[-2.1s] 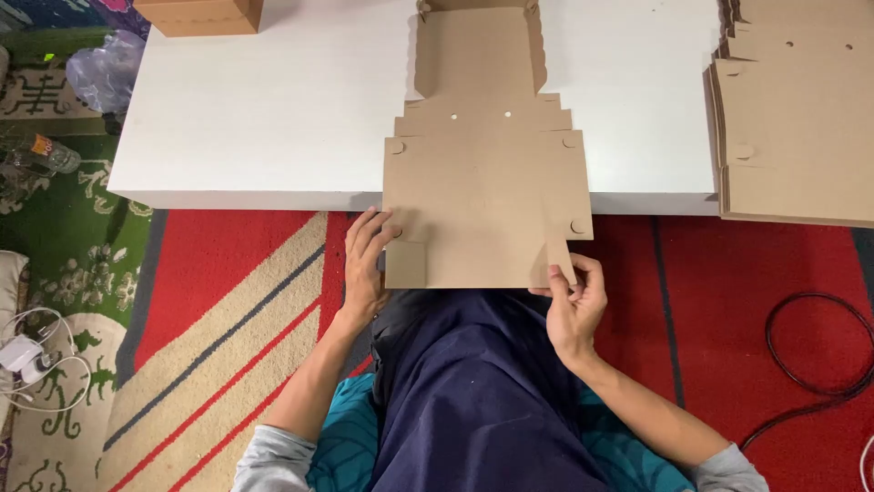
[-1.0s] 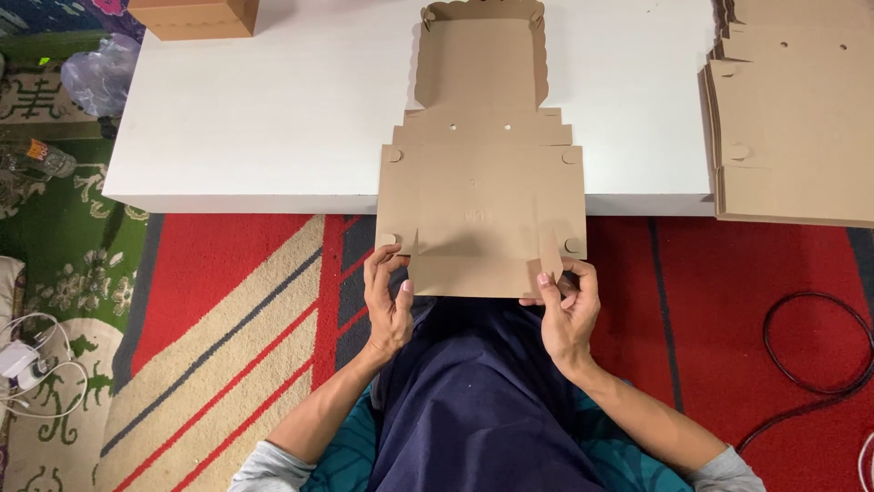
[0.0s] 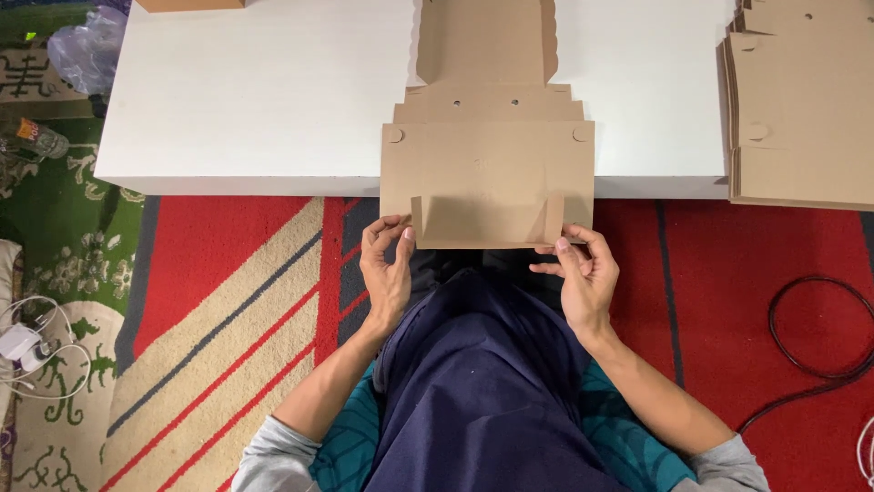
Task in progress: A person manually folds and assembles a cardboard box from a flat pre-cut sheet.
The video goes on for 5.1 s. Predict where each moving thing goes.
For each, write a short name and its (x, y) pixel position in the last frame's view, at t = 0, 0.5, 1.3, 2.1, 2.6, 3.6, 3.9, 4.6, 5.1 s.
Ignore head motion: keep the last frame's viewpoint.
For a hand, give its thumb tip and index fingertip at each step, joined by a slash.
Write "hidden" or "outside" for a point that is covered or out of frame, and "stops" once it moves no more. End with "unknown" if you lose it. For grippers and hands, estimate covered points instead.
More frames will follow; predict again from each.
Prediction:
left hand: (411, 229)/(413, 230) (415, 225)/(415, 230) (420, 226)/(410, 223) (418, 229)/(406, 215) (412, 225)/(402, 212) (499, 292)/(493, 254) (477, 267)/(481, 254) stops
right hand: (563, 242)/(563, 227) (560, 240)/(560, 227) (556, 237)/(573, 228) (535, 245)/(552, 230) (544, 247)/(549, 241) (491, 266)/(495, 277) (485, 269)/(491, 261) (489, 268)/(502, 250) (490, 266)/(504, 248)

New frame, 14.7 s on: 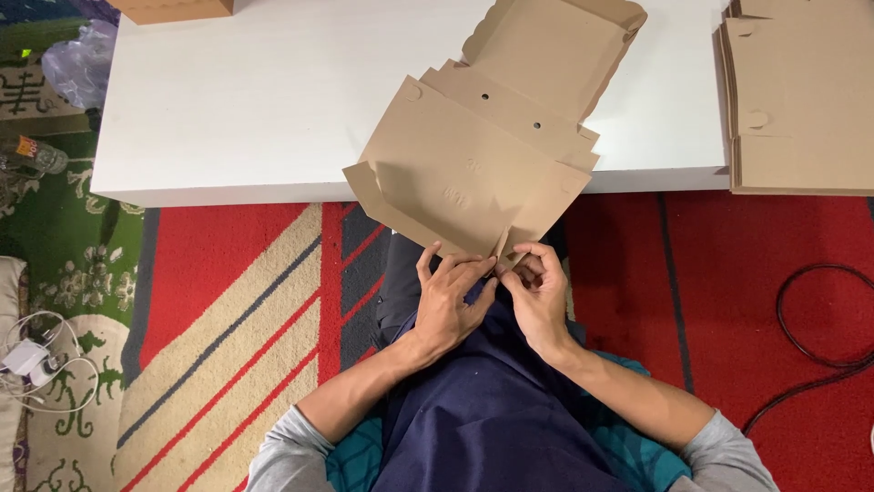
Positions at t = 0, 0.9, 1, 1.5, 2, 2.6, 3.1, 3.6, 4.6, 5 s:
right hand: (499, 267)/(513, 250) (502, 265)/(514, 249) (501, 266)/(513, 247) (494, 264)/(502, 250) (499, 273)/(500, 265) (501, 267)/(501, 257) (501, 268)/(501, 258) (502, 269)/(502, 260) stops

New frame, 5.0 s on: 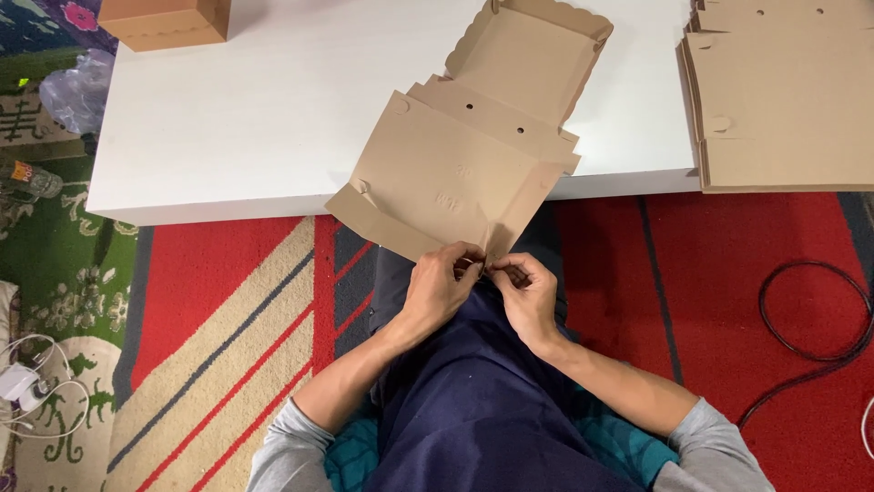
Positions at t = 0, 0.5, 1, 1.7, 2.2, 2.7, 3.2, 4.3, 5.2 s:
right hand: (494, 269)/(493, 264) (492, 269)/(504, 267) (485, 268)/(503, 259) (485, 271)/(502, 262) stops

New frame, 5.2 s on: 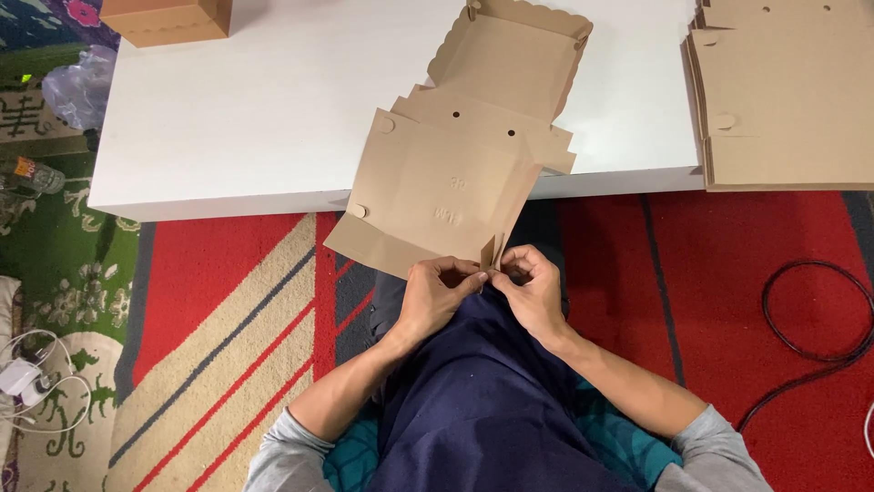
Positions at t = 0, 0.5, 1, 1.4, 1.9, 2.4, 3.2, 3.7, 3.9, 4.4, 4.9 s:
brown pre-cut cardboard box sheet: (475, 145) (473, 145) (472, 147) (471, 148) (468, 150) (469, 149) (469, 154) (463, 147) (463, 144) (458, 142) (456, 145)
left hand: (488, 275)/(482, 269) (486, 273)/(481, 270) (485, 273)/(480, 269) (488, 275)/(484, 269) (473, 278)/(480, 268) (473, 278)/(480, 267) (469, 277)/(477, 268) (476, 271)/(482, 260) (479, 272)/(484, 260) (482, 270)/(480, 265) (475, 267)/(479, 260)
right hand: (487, 274)/(499, 265) (485, 274)/(499, 266) (481, 277)/(497, 266) (484, 280)/(497, 268) (480, 278)/(495, 268) (480, 279)/(497, 269) (475, 289)/(489, 276) (484, 276)/(497, 266) (487, 274)/(498, 265) (483, 273)/(494, 264) (479, 271)/(492, 263)

